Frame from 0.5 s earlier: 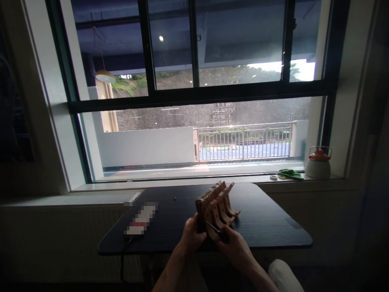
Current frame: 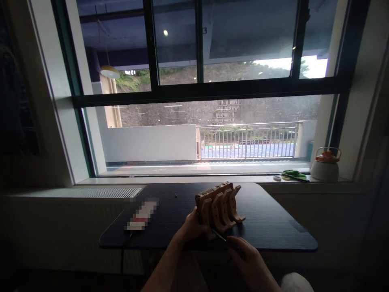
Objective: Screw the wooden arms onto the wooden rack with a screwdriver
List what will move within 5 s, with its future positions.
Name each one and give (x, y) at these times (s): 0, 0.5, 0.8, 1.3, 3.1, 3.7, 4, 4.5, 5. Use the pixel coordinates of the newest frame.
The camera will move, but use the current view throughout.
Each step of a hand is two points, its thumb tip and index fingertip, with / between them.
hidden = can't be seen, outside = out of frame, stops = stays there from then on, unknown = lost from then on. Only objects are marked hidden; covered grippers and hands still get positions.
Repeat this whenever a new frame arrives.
dark-handled screwdriver: (222, 238) (223, 237) (224, 232) (220, 232) (216, 236) (216, 235) (218, 236) (214, 236) (215, 239)
right hand: (232, 248)/(225, 239) (225, 241)/(222, 234) (226, 235)/(224, 227) (220, 234)/(215, 226) (218, 235)/(212, 230) (216, 236)/(208, 230) (217, 237)/(210, 231) (220, 239)/(209, 231) (218, 242)/(212, 233)

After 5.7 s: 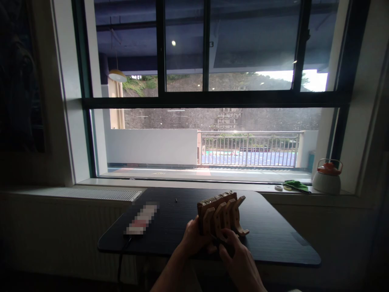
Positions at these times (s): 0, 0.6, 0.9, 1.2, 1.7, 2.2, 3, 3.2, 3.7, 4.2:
dark-handled screwdriver: (224, 244) (226, 245) (216, 247) (218, 243) (216, 245) (220, 246) (218, 247) (215, 245) (219, 245) (218, 242)
right hand: (223, 245)/(220, 233) (226, 243)/(223, 247) (222, 253)/(213, 243) (220, 243)/(213, 242) (221, 251)/(212, 242) (221, 246)/(214, 240) (222, 249)/(212, 238) (220, 246)/(210, 242) (220, 247)/(212, 240) (219, 242)/(212, 243)

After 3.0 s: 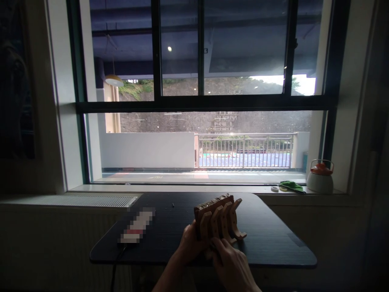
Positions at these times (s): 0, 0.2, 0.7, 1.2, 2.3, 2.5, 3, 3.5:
right hand: (220, 253)/(210, 243) (217, 250)/(208, 247) (218, 252)/(210, 245) (216, 246)/(209, 247) (220, 252)/(210, 247) (217, 244)/(212, 242) (217, 253)/(207, 249) (216, 253)/(206, 244)

